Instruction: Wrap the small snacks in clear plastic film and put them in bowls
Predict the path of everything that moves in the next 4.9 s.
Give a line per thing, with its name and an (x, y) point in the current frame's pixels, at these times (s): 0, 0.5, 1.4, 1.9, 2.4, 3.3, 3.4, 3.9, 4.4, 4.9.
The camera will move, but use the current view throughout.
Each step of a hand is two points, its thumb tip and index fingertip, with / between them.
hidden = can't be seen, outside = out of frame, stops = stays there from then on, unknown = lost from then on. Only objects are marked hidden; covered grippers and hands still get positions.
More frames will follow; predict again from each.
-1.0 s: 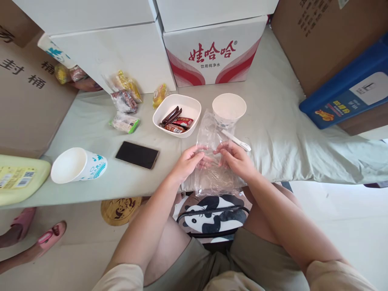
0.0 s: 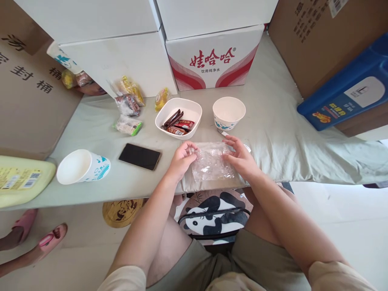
clear plastic film: (211, 163) (210, 163) (210, 159) (212, 157) (212, 156) (216, 152) (217, 151) (218, 153) (213, 146) (213, 146)
left hand: (198, 156)/(194, 149) (200, 155)/(194, 142) (201, 154)/(197, 150) (201, 155)/(201, 148) (200, 155)/(195, 152) (216, 159)/(213, 148) (218, 159)/(219, 152) (219, 160)/(218, 144) (207, 145)/(203, 147) (217, 156)/(216, 151)
right hand: (222, 154)/(225, 138) (219, 155)/(223, 138) (217, 155)/(220, 154) (222, 152)/(222, 151) unknown

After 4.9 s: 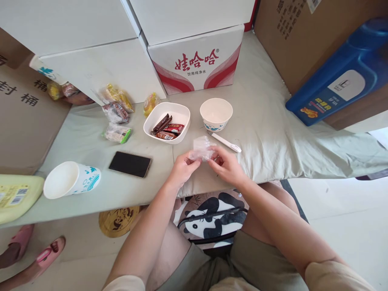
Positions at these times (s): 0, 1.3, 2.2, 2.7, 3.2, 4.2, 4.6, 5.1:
clear plastic film: (202, 150) (204, 150) (183, 152) hidden hidden hidden hidden hidden
clear plastic film: (117, 134) (117, 134) (117, 134) (117, 134) (113, 132) (106, 128) (165, 149) (208, 148)
green-ended cracker packets: (119, 134) (119, 134) (119, 134) (119, 134) (119, 134) (106, 128) (165, 148) (208, 149)
left hand: (205, 159)/(205, 154) (204, 157)/(195, 146) (186, 148)/(179, 148) (221, 122)/(221, 122) (161, 113)/(158, 112) (114, 134)/(109, 131) (154, 165)/(161, 147) (188, 146)/(192, 143)
right hand: (207, 161)/(206, 148) (209, 159)/(215, 145) (211, 159)/(209, 157) (207, 163)/(204, 162) (207, 167)/(203, 167) (203, 169)/(200, 170) (211, 154)/(205, 155) (219, 153)/(224, 144)

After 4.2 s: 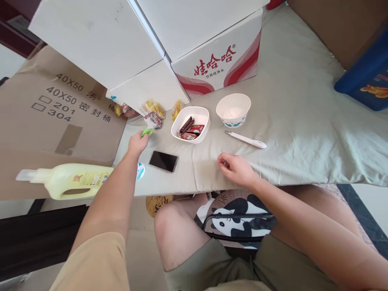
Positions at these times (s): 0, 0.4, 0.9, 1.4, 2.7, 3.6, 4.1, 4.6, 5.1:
clear plastic film: (146, 132) (186, 147) (226, 145) (216, 148) (210, 147) (212, 144) (213, 146) (207, 142) (225, 155)
green-ended cracker packets: (147, 132) (185, 147) (225, 146) (213, 147) (209, 147) (211, 145) (212, 146) (207, 142) (223, 155)
white utility knife: (247, 140) (247, 140) (246, 139) (245, 139) hidden (242, 144) (242, 141) (241, 138) (228, 144)
left hand: (151, 136)/(148, 134) (177, 160)/(181, 145) (207, 144)/(211, 141) (211, 153)/(206, 140) (204, 147)/(195, 134) (209, 149)/(197, 134) (211, 151)/(200, 135) (204, 148)/(191, 132) (217, 157)/(214, 147)
right hand: (222, 166)/(219, 166) (227, 151)/(223, 152) (237, 150)/(243, 140) (253, 148)/(253, 138) unknown

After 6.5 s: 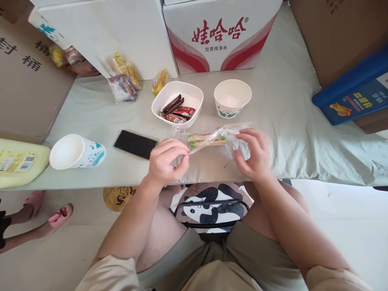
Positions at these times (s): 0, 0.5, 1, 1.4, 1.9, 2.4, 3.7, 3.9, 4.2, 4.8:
clear plastic film: (212, 141) (194, 150) (200, 158) (202, 160) (201, 165) (204, 164) (202, 161) (203, 164) (201, 171) (205, 174)
green-ended cracker packets: (208, 139) (208, 139) (206, 145) (208, 145) (208, 145) (210, 145) (239, 141) (274, 135) (240, 141) (187, 94)
left hand: (187, 154)/(188, 157) (189, 164)/(186, 174) (194, 153)/(199, 142) (195, 155)/(199, 143) (194, 156)/(199, 145) (194, 155)/(198, 144) (183, 148)/(189, 145) (183, 150)/(190, 147) (188, 153)/(195, 150) (186, 159)/(194, 156)
right hand: (237, 149)/(234, 137) (213, 165)/(203, 152) (221, 152)/(214, 137) (219, 156)/(217, 158) (214, 159)/(210, 157) (223, 151)/(223, 155) (239, 144)/(231, 136) (272, 141)/(269, 132) (231, 147)/(234, 141) (188, 104)/(187, 88)

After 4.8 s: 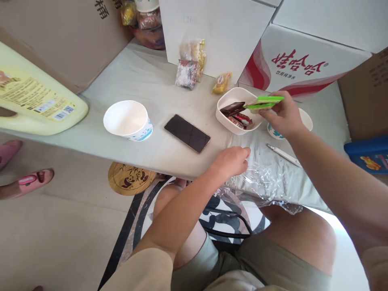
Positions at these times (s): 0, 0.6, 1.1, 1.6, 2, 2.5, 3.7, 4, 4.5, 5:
clear plastic film: (259, 181) (258, 182) (257, 183) (252, 180) (258, 178) (265, 180) (287, 176) (281, 172) (270, 170) (264, 175)
green-ended cracker packets: (263, 103) (263, 107) (259, 112) (263, 111) stops
left hand: (241, 161)/(247, 160) (241, 161)/(246, 162) (241, 161)/(247, 162) (240, 159)/(243, 159) (244, 154)/(248, 154) (252, 142)/(258, 140) (258, 146)/(253, 153) (254, 154)/(253, 145) (239, 154)/(245, 151) (232, 155)/(243, 154)
right hand: (258, 112)/(267, 98) (268, 107)/(275, 93) (267, 112)/(279, 110) (262, 207)/(257, 183) (286, 207)/(282, 206) (293, 211)/(290, 215) (317, 183)/(318, 182) (314, 183)/(321, 181) (300, 186)/(305, 178) (285, 206)/(281, 190)

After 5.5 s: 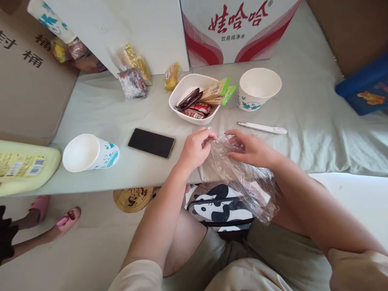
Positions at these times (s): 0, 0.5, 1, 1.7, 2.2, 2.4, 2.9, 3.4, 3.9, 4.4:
clear plastic film: (242, 176) (234, 150) (234, 141) (234, 146) (234, 146) (234, 145) (233, 143) (232, 144) (231, 146) (230, 155)
left hand: (205, 143)/(215, 143) (224, 141)/(221, 136) (232, 136)/(224, 131) (226, 134)/(220, 136) (223, 135)/(220, 138) (223, 134)/(220, 137) (226, 136)/(221, 139) (224, 137)/(221, 140) (219, 138)/(220, 142) (225, 144)/(220, 141)
right hand: (227, 153)/(222, 138) (242, 134)/(243, 138) (244, 135)/(241, 134) (248, 135)/(241, 132) (244, 142)/(243, 125) (244, 146)/(244, 126) (244, 137)/(241, 132) (243, 141)/(243, 143) (255, 135)/(247, 149) (241, 144)/(240, 124)

